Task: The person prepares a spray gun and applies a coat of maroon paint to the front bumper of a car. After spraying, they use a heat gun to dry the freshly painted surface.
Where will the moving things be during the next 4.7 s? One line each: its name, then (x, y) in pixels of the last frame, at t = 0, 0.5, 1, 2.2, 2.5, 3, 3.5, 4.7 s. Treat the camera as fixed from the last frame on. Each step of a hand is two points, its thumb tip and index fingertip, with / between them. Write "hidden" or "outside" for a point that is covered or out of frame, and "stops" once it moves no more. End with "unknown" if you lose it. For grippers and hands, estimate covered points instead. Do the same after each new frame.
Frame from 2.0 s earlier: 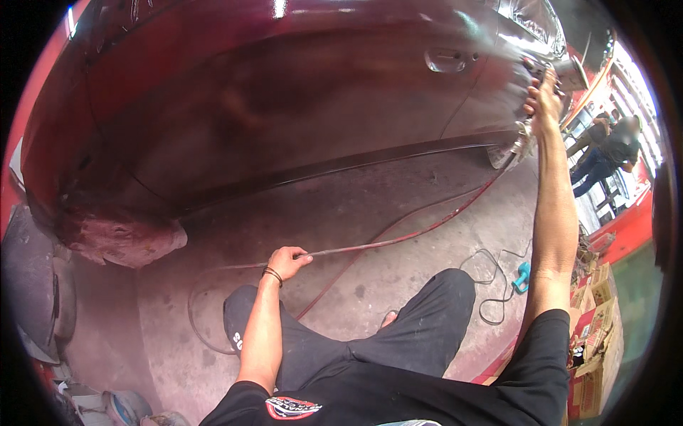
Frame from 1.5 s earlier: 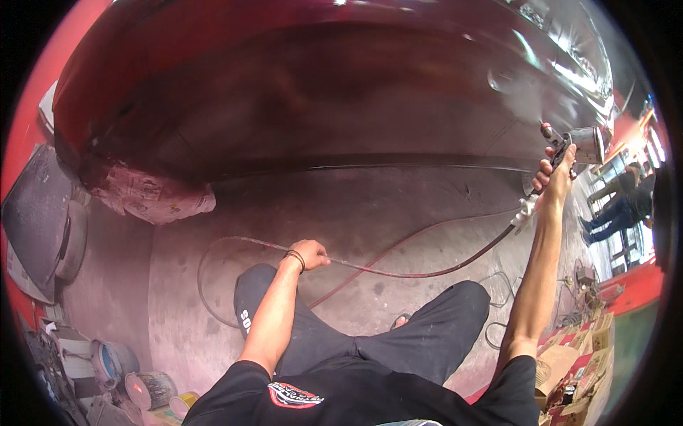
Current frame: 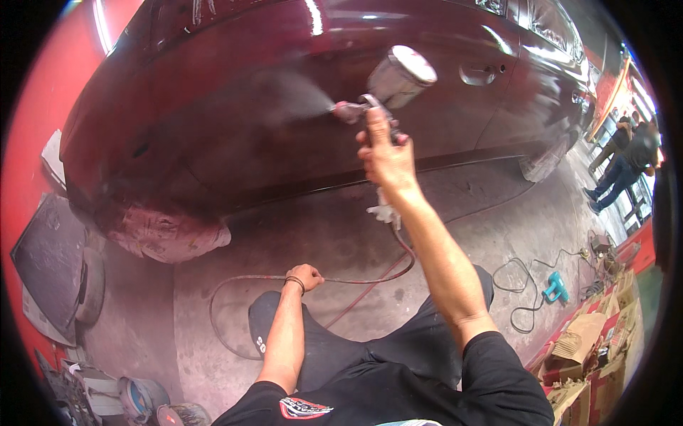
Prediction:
paint spray gun with metal cup: (380, 98) (538, 115) (544, 133) (293, 135) (397, 115) (506, 117) (532, 153) (312, 179)
red air hose: (363, 281) (390, 271) (397, 285) (358, 284) (378, 289) (403, 287) (406, 292) (279, 274)
left hand: (322, 281)/(318, 279) (339, 271)/(334, 270) (342, 280)/(338, 278) (330, 283)/(322, 281) (346, 281)/(338, 279) (360, 281)/(351, 278) (367, 281)/(357, 278) (349, 289)/(339, 282)
right hand: (372, 111)/(362, 141) (533, 114)/(518, 129) (545, 131)/(528, 140) (282, 151)/(290, 175) (389, 121)/(384, 150) (503, 121)/(490, 141) (538, 148)/(518, 162) (308, 194)/(303, 215)

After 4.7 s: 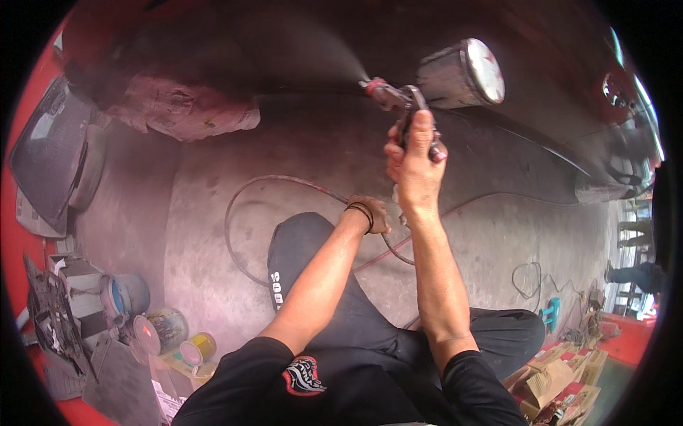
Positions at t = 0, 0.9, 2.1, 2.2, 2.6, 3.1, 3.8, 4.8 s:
paint spray gun with metal cup: (424, 94) (603, 194) (449, 95) (414, 86) (372, 101) (532, 149) (586, 206) (317, 105)
red air hose: (309, 184) (433, 259) (315, 186) (307, 184) (314, 196) (415, 275) (431, 272) (397, 217)
left hand: (386, 227)/(376, 213) (406, 235)/(393, 224) (393, 233)/(378, 223) (389, 230)/(377, 216) (389, 237)/(382, 219) (402, 251)/(386, 238) (408, 250)/(392, 242) (382, 254)/(378, 247)
right hand: (416, 112)/(389, 134) (607, 197)/(584, 193) (454, 105)/(424, 125) (413, 98)/(388, 121) (368, 120)/(360, 139) (534, 158)/(505, 165) (588, 203)/(567, 200) (308, 126)/(311, 146)

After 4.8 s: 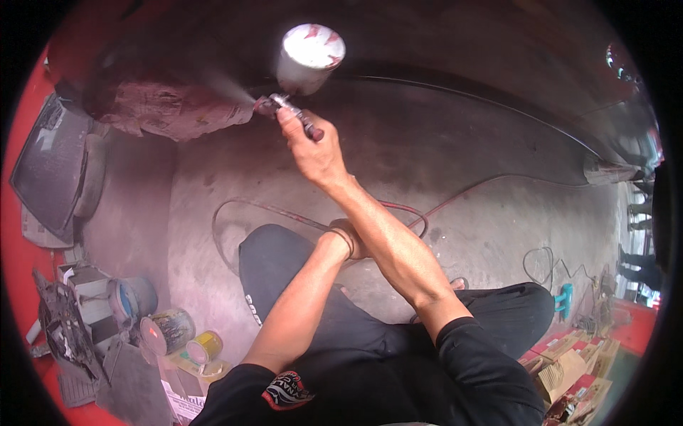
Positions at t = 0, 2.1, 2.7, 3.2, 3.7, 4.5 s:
paint spray gun with metal cup: (292, 91) (417, 110) (300, 111) (538, 185) (516, 220) (448, 214)
red air hose: (395, 207) (297, 215) (327, 262) (388, 257) (438, 311) (434, 323)
left hand: (378, 247)/(375, 239) (380, 251)/(352, 246) (319, 234)/(298, 239) (412, 194)/(410, 180) (512, 242)/(506, 236) (453, 236)/(451, 222)
right hand: (283, 114)/(291, 135) (411, 116)/(398, 134) (291, 129)/(295, 148) (516, 187)/(518, 185) (507, 262)/(503, 246) unknown

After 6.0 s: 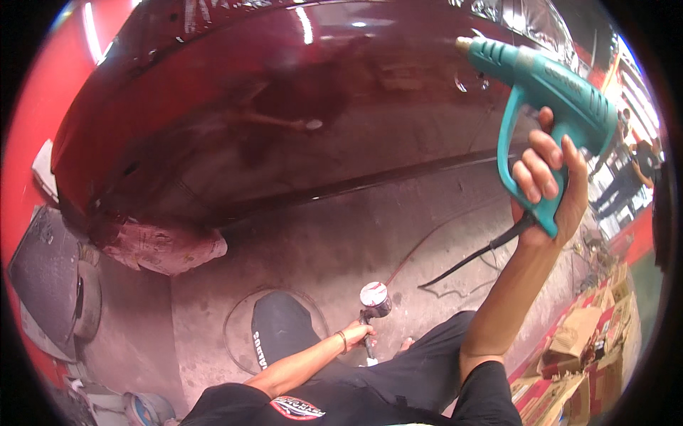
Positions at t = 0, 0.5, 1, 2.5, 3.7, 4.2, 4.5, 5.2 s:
paint spray gun with metal cup: (371, 310) (379, 319) (375, 325) (374, 310) (402, 317) (404, 322) (416, 324) (398, 307)
red air hose: (309, 301) (249, 297) (286, 292) (284, 293) (252, 291) (248, 293) (247, 296) (236, 303)
teal heat gun: (546, 101) (569, 115) (565, 126) (551, 134) (319, 260) (392, 201) (401, 183) (257, 281)
left hand: (372, 333)/(371, 331) (379, 341)/(378, 340) (376, 345)/(375, 340) (377, 333)/(376, 328) (397, 337)/(395, 339) (398, 344)/(400, 347) (411, 347)/(408, 348) (395, 330)/(390, 332)
right hand: (568, 140)/(541, 111) (588, 156)/(565, 127) (562, 153)/(548, 127) (558, 165)/(546, 139) (366, 266)/(358, 252) (416, 227)/(416, 208) (408, 216)/(411, 195) (318, 293)/(311, 261)

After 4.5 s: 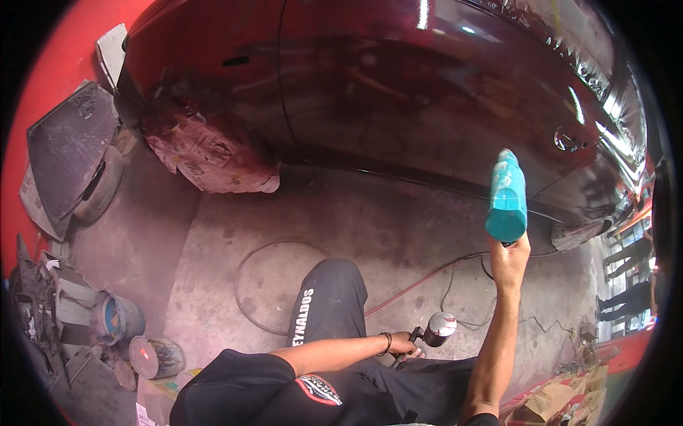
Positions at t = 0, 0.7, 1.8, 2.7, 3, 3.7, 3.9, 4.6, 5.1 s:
paint spray gun with metal cup: (431, 333) (423, 310) (413, 312) (409, 310) (409, 310) (408, 308) (411, 313) (409, 309) (385, 309)
red air hose: (283, 243) (270, 245) (290, 245) (265, 266) (261, 269) (252, 276) (251, 276) (277, 257) (441, 296)
teal heat gun: (507, 199) (394, 220) (483, 199) (539, 209) (541, 210) (575, 226) (582, 231) (598, 267) (633, 284)
left hand: (418, 353)/(414, 353) (411, 331)/(406, 331) (404, 333)/(402, 331) (397, 333)/(400, 324) (400, 332)/(400, 325) (400, 331)/(402, 322) (403, 333)/(402, 331) (400, 330)/(401, 324) (393, 327)/(392, 315)
right hand: (494, 230)/(502, 213) (407, 266)/(419, 232) (475, 250)/(503, 222) (523, 241)/(541, 225) (530, 242)/(546, 226) (554, 242)/(555, 245) (568, 245)/(568, 237) (605, 281)/(600, 272) (637, 303)/(636, 290)

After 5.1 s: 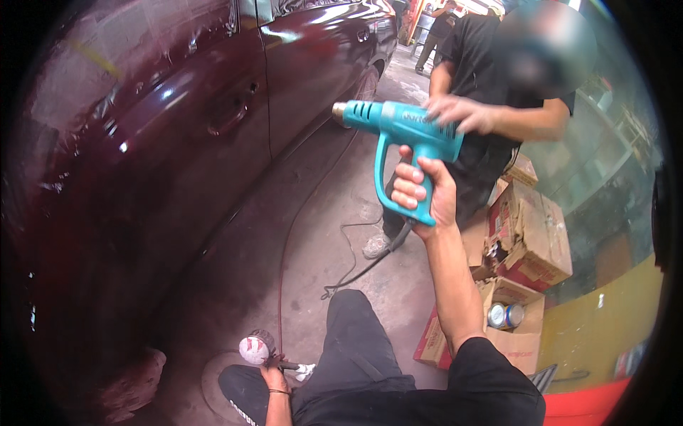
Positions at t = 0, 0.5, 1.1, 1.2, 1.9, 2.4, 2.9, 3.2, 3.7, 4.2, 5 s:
paint spray gun with metal cup: (261, 354) (251, 360) (281, 301) (281, 292) (265, 224) (336, 114) (410, 73) (435, 83) (456, 61) (481, 72) (475, 55)
red air hose: (280, 304) (286, 310) (187, 378) (183, 370) (164, 323) (313, 309) (322, 313) (328, 288) (361, 210) (395, 163) (423, 89)
teal heat gun: (408, 136) (398, 98) (423, 70) (460, 71) stops
left hand: (278, 356)/(271, 349) (267, 363)/(261, 357) (284, 315)/(279, 311) (286, 309)/(280, 307) (265, 239)/(257, 237) (327, 313)/(318, 309) (244, 329)/(236, 333) (260, 280)/(252, 290) (315, 175)/(316, 186) (362, 136)/(359, 142) (311, 82)/(275, 85)
right hand: (424, 160)/(406, 154) (433, 158)/(411, 155) (428, 145)/(429, 135) (407, 194)/(405, 184) (258, 275)/(258, 241) (313, 140)/(309, 134) (393, 82)/(388, 87) (419, 92)/(417, 94) (444, 68)/(441, 67) (471, 75)/(472, 75) (448, 43)/(445, 43)

